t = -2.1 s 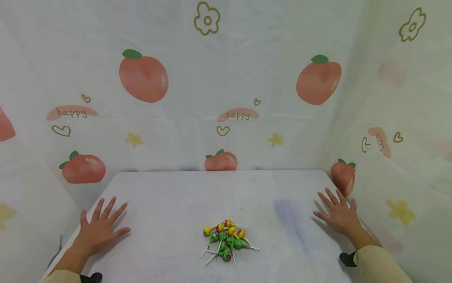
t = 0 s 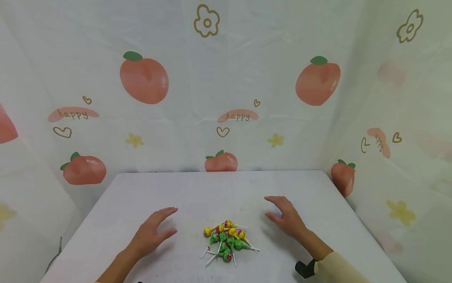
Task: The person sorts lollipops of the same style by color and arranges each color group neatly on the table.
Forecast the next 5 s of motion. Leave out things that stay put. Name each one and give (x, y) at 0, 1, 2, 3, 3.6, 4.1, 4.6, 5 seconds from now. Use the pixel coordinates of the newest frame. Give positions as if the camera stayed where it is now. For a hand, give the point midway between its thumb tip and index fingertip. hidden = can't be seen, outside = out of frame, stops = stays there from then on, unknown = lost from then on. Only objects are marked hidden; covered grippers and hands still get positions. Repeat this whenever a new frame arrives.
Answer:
yellow lollipop: (207, 232) (207, 232) (208, 231) (206, 228) (194, 214) (181, 199) (173, 194) (171, 202)
left hand: (173, 221) (201, 229) (207, 233) (204, 231) (193, 217) (175, 197) (170, 194) (169, 200)
right hand: (264, 208) (229, 219) (216, 230) stops

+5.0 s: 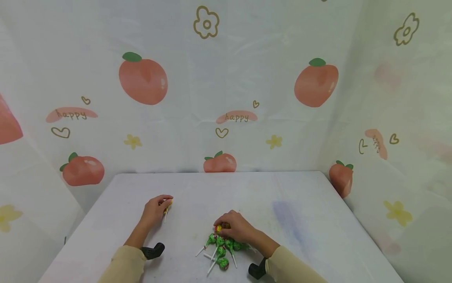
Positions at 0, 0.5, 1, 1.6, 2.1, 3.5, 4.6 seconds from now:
yellow lollipop: (169, 203) (171, 203) (171, 206) (177, 207) stops
yellow lollipop: (218, 229) (219, 229) (218, 229) (218, 228) (219, 229) (204, 199) (186, 206)
left hand: (168, 201) (169, 205) (169, 206) (174, 207) stops
right hand: (214, 231) (214, 231) (214, 232) (214, 232) (214, 232) (199, 200) (184, 207)

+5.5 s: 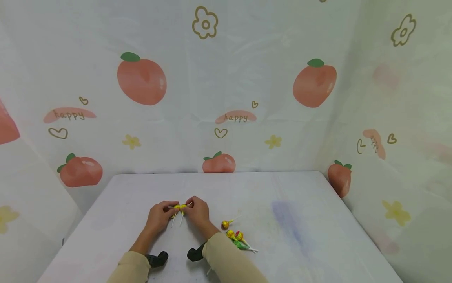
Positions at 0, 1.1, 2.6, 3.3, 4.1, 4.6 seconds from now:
yellow lollipop: (225, 224) hidden (225, 225) (222, 218) (206, 204) (201, 203)
right hand: (182, 209) (185, 206) (219, 224) (217, 224) (203, 206) (197, 205)

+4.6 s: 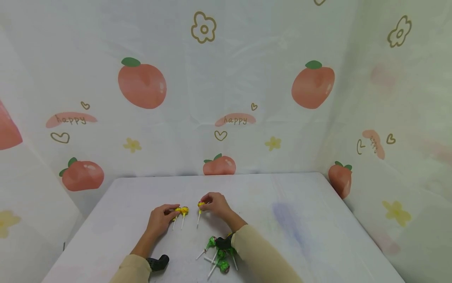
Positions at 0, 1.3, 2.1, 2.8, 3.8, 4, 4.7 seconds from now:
yellow lollipop: (201, 205) (192, 210) stops
right hand: (198, 207) (189, 212) (189, 210) (200, 211) (231, 233) (233, 234) (235, 239)

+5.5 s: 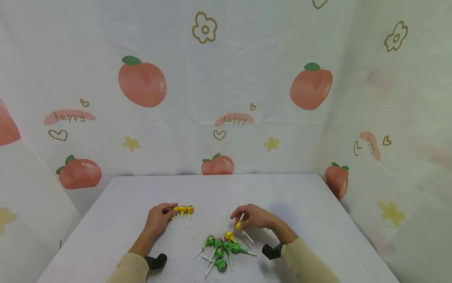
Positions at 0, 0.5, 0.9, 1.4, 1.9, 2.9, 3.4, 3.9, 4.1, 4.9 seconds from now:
yellow lollipop: (238, 225) (229, 209) (220, 199) (210, 202) (202, 208) (197, 210) stops
right hand: (233, 226) (225, 210) (216, 201) (205, 203) (198, 209) (194, 211) (194, 210) (202, 210) (205, 210) (222, 220)

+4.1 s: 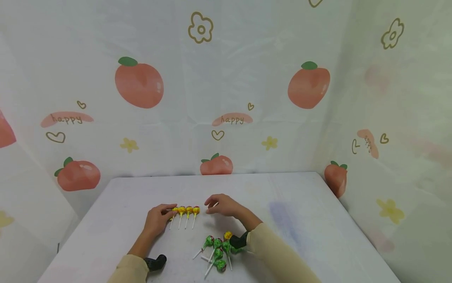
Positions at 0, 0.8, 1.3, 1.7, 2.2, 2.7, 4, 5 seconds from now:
yellow lollipop: (228, 236) (228, 236) (228, 236) (228, 235) (229, 229) (226, 214) (206, 208) (203, 209)
right hand: (204, 210) (220, 220) (223, 231) (223, 236) (224, 230) (221, 215) (203, 209) (200, 210)

